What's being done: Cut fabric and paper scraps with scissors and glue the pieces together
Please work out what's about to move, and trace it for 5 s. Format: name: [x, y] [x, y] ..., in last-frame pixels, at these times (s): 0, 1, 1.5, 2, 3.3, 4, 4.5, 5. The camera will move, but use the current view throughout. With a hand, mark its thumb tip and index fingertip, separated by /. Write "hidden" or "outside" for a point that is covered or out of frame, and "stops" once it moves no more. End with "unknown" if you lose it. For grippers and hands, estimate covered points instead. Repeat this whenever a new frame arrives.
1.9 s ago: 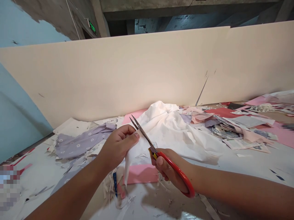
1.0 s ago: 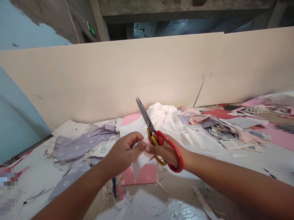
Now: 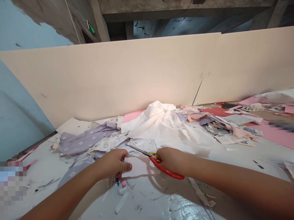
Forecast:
red and yellow scissors: [154, 158] [153, 154] [151, 156] [151, 156] [153, 153] [153, 154] [153, 154] [155, 139]
left hand: [130, 166]/[126, 164] [128, 163]/[124, 162] [128, 164]/[125, 171] [128, 165]/[126, 169] [136, 163]/[143, 162] [125, 159]/[126, 161] [124, 160]/[123, 163] [122, 153]/[121, 159]
right hand: [158, 161]/[164, 168] [155, 156]/[160, 158] [156, 159]/[159, 161] [156, 159]/[160, 162] [155, 158]/[159, 159] [156, 159]/[161, 160] [156, 158]/[161, 161] [152, 148]/[158, 149]

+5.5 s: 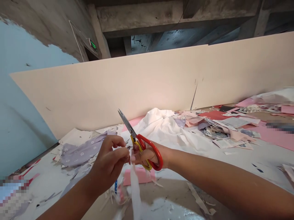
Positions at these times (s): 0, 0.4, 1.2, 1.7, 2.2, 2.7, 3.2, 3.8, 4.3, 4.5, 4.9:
red and yellow scissors: [137, 140] [143, 128] [151, 115] [148, 126] [147, 131] [146, 132] [146, 132] [146, 132] [146, 132] [146, 133] [145, 137]
small white fabric piece: [135, 180] [130, 151] [120, 141] [113, 142] [115, 142] [115, 143] [115, 143] [113, 143] [112, 141] [110, 142] [109, 142]
left hand: [124, 151]/[127, 156] [128, 143]/[133, 142] [125, 128]/[124, 128] [114, 124]/[113, 130] [118, 127]/[116, 133] stops
right hand: [132, 161]/[141, 153] [131, 145]/[142, 138] [146, 128]/[150, 124] [146, 141]/[157, 134] [143, 146]/[158, 138] [143, 146]/[157, 139] [143, 146]/[157, 139] [142, 144]/[156, 141] [144, 142]/[154, 144] [145, 144]/[155, 143] [143, 149]/[157, 145]

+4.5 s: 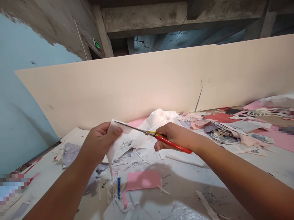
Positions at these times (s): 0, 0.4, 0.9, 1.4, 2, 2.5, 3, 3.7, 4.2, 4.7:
small white fabric piece: [116, 144] [115, 145] [120, 148] [123, 152] [123, 153] [122, 152] [116, 146] stops
left hand: [123, 128]/[120, 133] [123, 130]/[120, 134] [130, 133]/[126, 137] [133, 135]/[129, 141] [134, 135]/[130, 139] [132, 135]/[128, 141] [124, 129]/[118, 137] [124, 129]/[120, 137] [123, 129]/[120, 135] [121, 128]/[115, 137]
right hand: [154, 148]/[164, 147] [152, 153]/[167, 149] [152, 153]/[165, 152] [152, 152]/[164, 151] [151, 151]/[164, 151] [150, 145]/[162, 146] [151, 146]/[159, 150] [149, 150]/[163, 150] [148, 150]/[164, 149] [147, 148]/[163, 149]

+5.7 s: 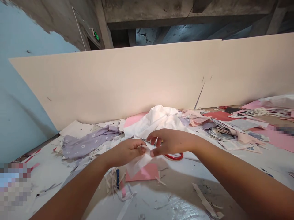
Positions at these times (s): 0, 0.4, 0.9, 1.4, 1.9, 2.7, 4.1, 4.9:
small white fabric piece: [139, 163] [140, 165] [141, 170] [140, 170] [140, 170] [140, 171] [142, 172] [140, 169]
left hand: [146, 148]/[144, 154] [140, 159]/[138, 160] [134, 164]/[130, 165] [129, 159]/[132, 162] [131, 175]/[135, 170] [128, 174]/[129, 171] [126, 175]/[132, 170] [128, 172]/[131, 170]
right hand: [155, 154]/[153, 144] [158, 157]/[159, 157] [160, 167]/[162, 170] [155, 166]/[153, 162] [152, 180]/[151, 171] [155, 175]/[155, 168] [158, 177]/[156, 169] [156, 174]/[155, 175]

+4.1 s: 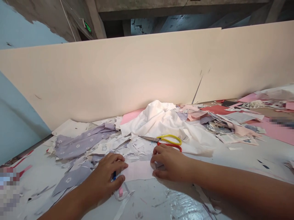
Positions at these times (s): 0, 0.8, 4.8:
small white fabric piece: [139, 170] [135, 168] [142, 149]
large crumpled white cloth: [163, 125] [163, 125] [165, 101]
left hand: [123, 175]/[128, 169] [124, 172]/[128, 170] [137, 189]/[138, 180]
right hand: [155, 175]/[153, 167] [154, 172]/[152, 173] [173, 93]/[174, 90]

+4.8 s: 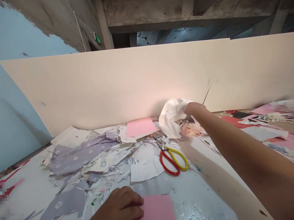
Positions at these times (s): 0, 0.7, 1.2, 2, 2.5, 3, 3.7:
large crumpled white cloth: [174, 116] [191, 118] [192, 127] stops
small glue bottle with yellow label: hidden [164, 128] [165, 129] [162, 110] [156, 121] [142, 127] [125, 142]
right hand: [180, 103]/[181, 100] [172, 125]/[174, 121] [166, 128]/[167, 126] [157, 99]/[162, 101] [151, 114]/[156, 111] [145, 117]/[146, 112] [133, 130]/[124, 125]

